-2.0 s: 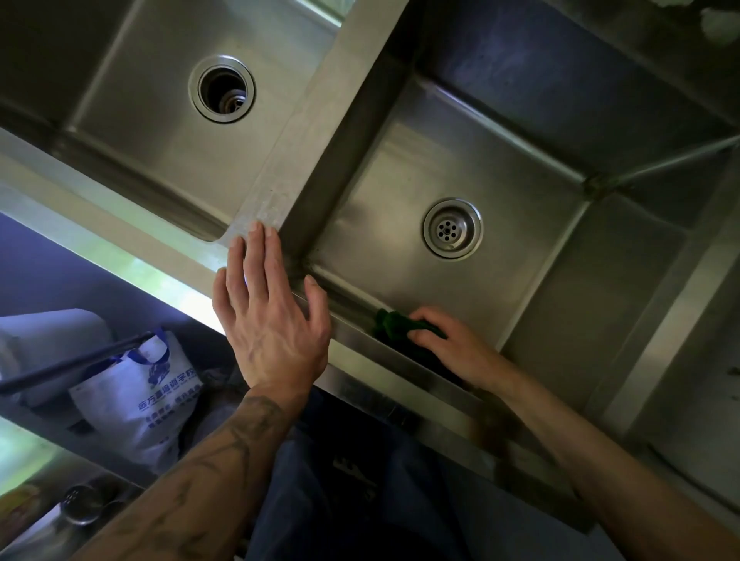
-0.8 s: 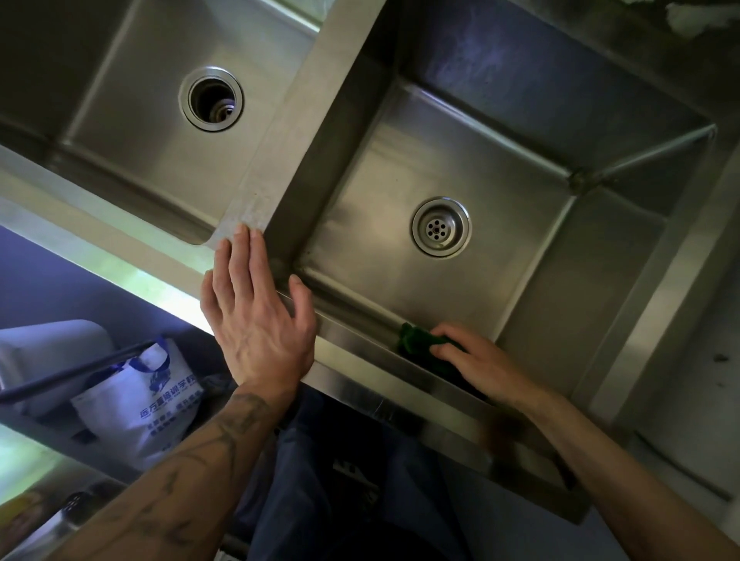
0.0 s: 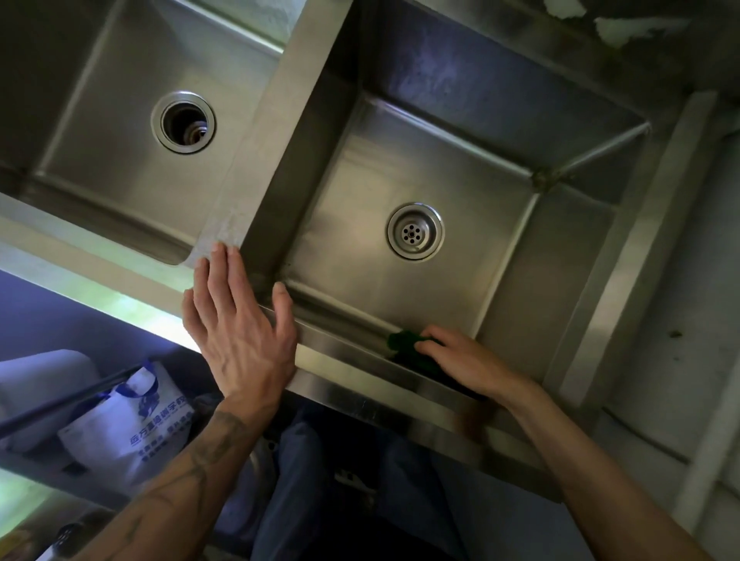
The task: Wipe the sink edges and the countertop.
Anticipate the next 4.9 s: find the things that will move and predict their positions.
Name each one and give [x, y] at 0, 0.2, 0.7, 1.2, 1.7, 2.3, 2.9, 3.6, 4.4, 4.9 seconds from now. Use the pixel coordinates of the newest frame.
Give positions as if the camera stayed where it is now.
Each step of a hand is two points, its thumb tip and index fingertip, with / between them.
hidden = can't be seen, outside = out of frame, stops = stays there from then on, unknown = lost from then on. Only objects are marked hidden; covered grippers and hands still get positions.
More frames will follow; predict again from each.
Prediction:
green rag: [416, 353] [420, 335] [464, 310] [483, 319] [500, 327] [536, 309] [504, 302] [533, 259] [547, 222] [562, 207]
left hand: [272, 286]/[224, 251] [347, 291]/[336, 276] [469, 324]/[451, 307] [494, 326]/[472, 312] [512, 330]/[495, 322] [542, 322]/[528, 312] [513, 311]/[492, 297] [543, 265]/[524, 258] [555, 227]/[537, 221] [573, 207]/[557, 198]
right hand: [412, 339]/[413, 350] [412, 316]/[411, 322] [504, 314]/[488, 300] [601, 338]/[640, 323] [593, 336]/[634, 321] [593, 335]/[634, 320] [590, 336]/[632, 321] stops

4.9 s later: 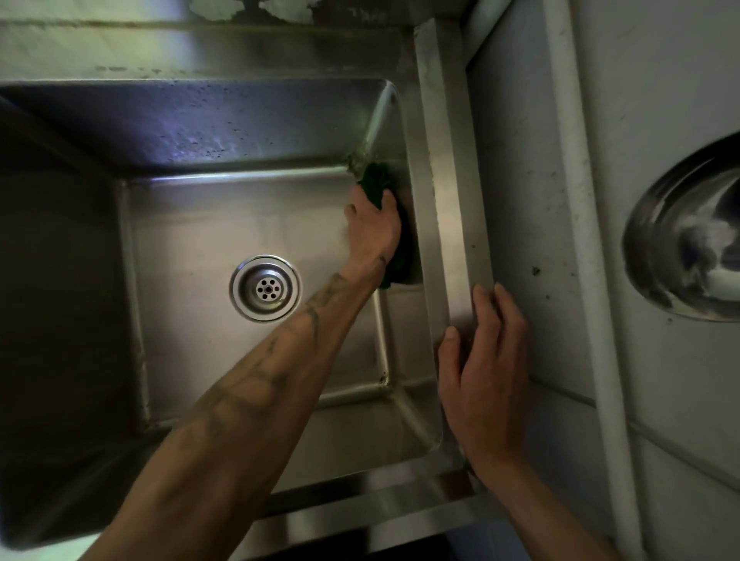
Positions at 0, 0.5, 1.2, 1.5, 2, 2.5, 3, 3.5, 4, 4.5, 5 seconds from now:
green rag: [379, 194] [369, 182] [433, 57] [418, 107] [433, 211] [451, 311] [460, 367] [464, 392] [437, 441] [398, 462] [382, 460]
left hand: [386, 191]/[372, 187] [373, 183]/[359, 179] [458, 74]/[426, 34] [496, 118]/[484, 84] [495, 239]/[484, 211] [500, 350]/[495, 317] [506, 422]/[507, 382] [508, 443]/[504, 402] [319, 486]/[322, 432] [200, 539]/[208, 481] [195, 535]/[205, 482]
right hand: [455, 331]/[486, 290] [456, 330]/[485, 291] [454, 332]/[481, 293] [453, 332]/[481, 291] [469, 337]/[486, 316] [477, 445]/[504, 424] [493, 453]/[507, 445] [528, 491]/[536, 474] [447, 470]/[473, 447] [402, 492]/[422, 456] [391, 476]/[413, 444]

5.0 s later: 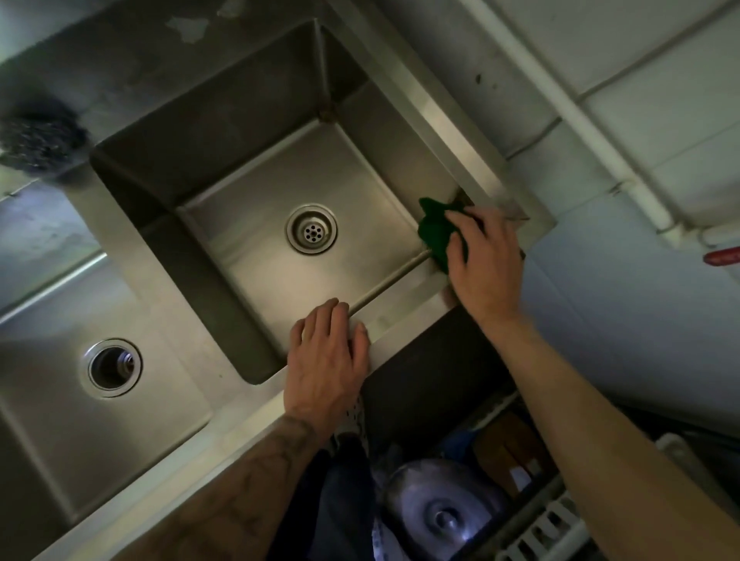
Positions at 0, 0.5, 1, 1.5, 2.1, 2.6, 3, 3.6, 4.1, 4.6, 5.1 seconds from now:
green rag: [444, 234] [436, 240] [381, 288] [244, 389] [185, 341] [118, 265] [81, 217] [77, 215] [200, 367] [169, 454] [152, 478]
left hand: [356, 326]/[344, 315] [339, 333]/[331, 316] [225, 408]/[204, 378] [176, 451]/[170, 422] [184, 449]/[179, 425] [179, 452]/[175, 428] [183, 450]/[177, 427] [180, 451]/[177, 426] [172, 452]/[174, 432] [37, 560]/[46, 530] outside/[31, 541]
right hand: [454, 235]/[457, 212] [433, 264]/[441, 248] [374, 316]/[385, 296] [239, 426]/[251, 388] [178, 379]/[185, 339] [115, 291]/[121, 258] [73, 235]/[88, 202] [74, 240]/[77, 208] [200, 411]/[204, 369] [162, 483]/[178, 441] [144, 501]/[169, 469]

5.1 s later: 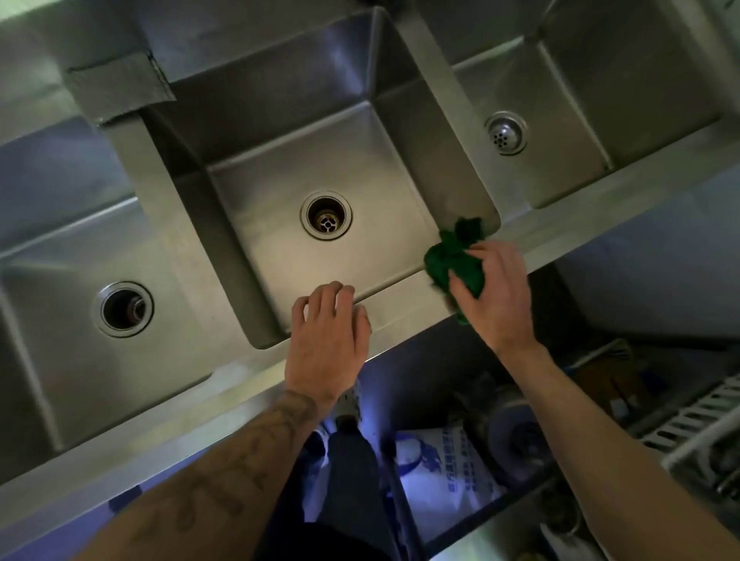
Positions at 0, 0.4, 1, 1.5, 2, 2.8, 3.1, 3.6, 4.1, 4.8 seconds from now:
green rag: [457, 261] [390, 292] [318, 328] [220, 323] [169, 229] [126, 154] [160, 216] [202, 295] [155, 400] [52, 472]
left hand: [352, 307]/[344, 296] [346, 312]/[340, 295] [207, 374]/[193, 352] [189, 380]/[182, 359] [192, 383]/[185, 359] [199, 385]/[193, 362] [195, 386]/[193, 363] [188, 385]/[191, 373] [88, 427]/[101, 400] [53, 471]/[30, 467]
right hand: [451, 276]/[468, 258] [386, 320]/[397, 287] [311, 360]/[326, 323] [211, 351]/[219, 318] [160, 247]/[166, 215] [117, 163]/[123, 131] [158, 233]/[157, 203] [203, 319]/[204, 284] [135, 442]/[143, 410] [117, 410]/[124, 391]

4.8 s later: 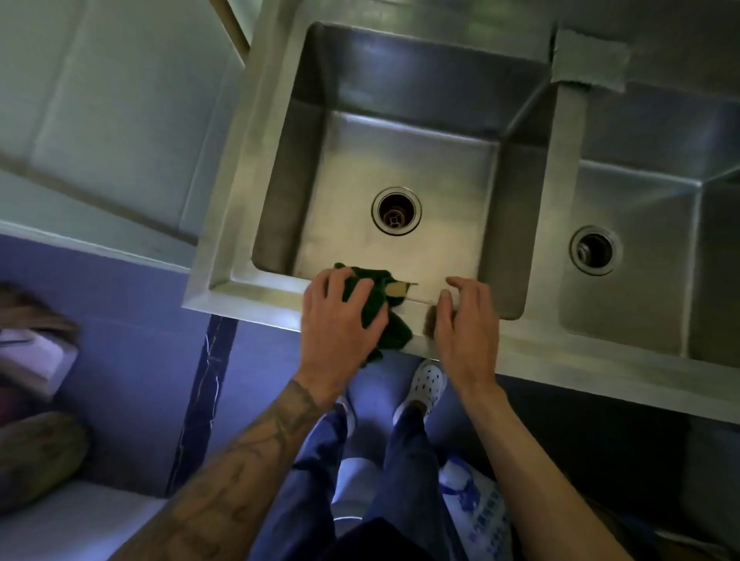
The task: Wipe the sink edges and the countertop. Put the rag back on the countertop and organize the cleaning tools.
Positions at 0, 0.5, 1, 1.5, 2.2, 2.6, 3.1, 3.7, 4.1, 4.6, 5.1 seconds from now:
green rag: [372, 303] [277, 284] [246, 233] [269, 165] [285, 104] [297, 67] [266, 185] [246, 247] [264, 295] [431, 369] [609, 560]
left hand: [375, 303]/[359, 288] [276, 286]/[262, 274] [244, 234]/[221, 229] [273, 168]/[246, 147] [288, 96]/[266, 83] [301, 51]/[277, 32] [266, 177]/[246, 165] [247, 243]/[225, 221] [263, 315]/[243, 279] [431, 373]/[439, 346] outside
right hand: [447, 296]/[449, 284] [380, 276]/[379, 266] [327, 277]/[337, 279] [328, 276]/[337, 284] [330, 281]/[337, 285] [331, 282]/[336, 285] [330, 281]/[338, 287] [329, 279]/[341, 281] [337, 314]/[340, 297] [453, 383]/[450, 349] outside

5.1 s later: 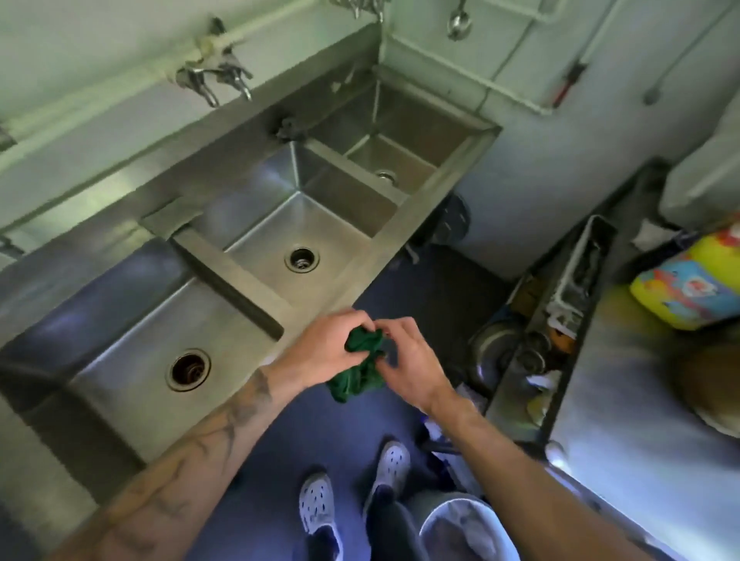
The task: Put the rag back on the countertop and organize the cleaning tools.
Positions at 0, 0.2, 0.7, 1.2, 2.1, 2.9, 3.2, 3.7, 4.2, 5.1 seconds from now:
green rag: [360, 360] [435, 361] [633, 326] [691, 336] [651, 333] hidden hidden hidden hidden hidden
steel wool scrubber: [288, 128] [288, 128] [288, 128] [288, 128] [288, 128] [288, 128] [288, 128] [288, 128] [284, 133] [332, 141]
silver scouring pad: [171, 217] [171, 217] [171, 217] [171, 217] [171, 217] [171, 217] [171, 217] [171, 217] [169, 217] [263, 165]
left hand: [363, 355]/[371, 335] [442, 364]/[460, 338] [603, 317]/[622, 292] [656, 330]/[670, 316] [641, 350]/[637, 329] [425, 185]/[414, 167] [300, 153]/[286, 134] [210, 186]/[184, 177] [205, 213]/[181, 197] [261, 165]/[257, 171]
right hand: [380, 363]/[373, 328] [459, 367]/[456, 342] [680, 344]/[684, 323] outside/[736, 345] [654, 363]/[662, 346] [466, 185]/[468, 164] [350, 147]/[348, 127] [301, 143]/[295, 129] [291, 146]/[281, 128] [323, 151]/[326, 137]

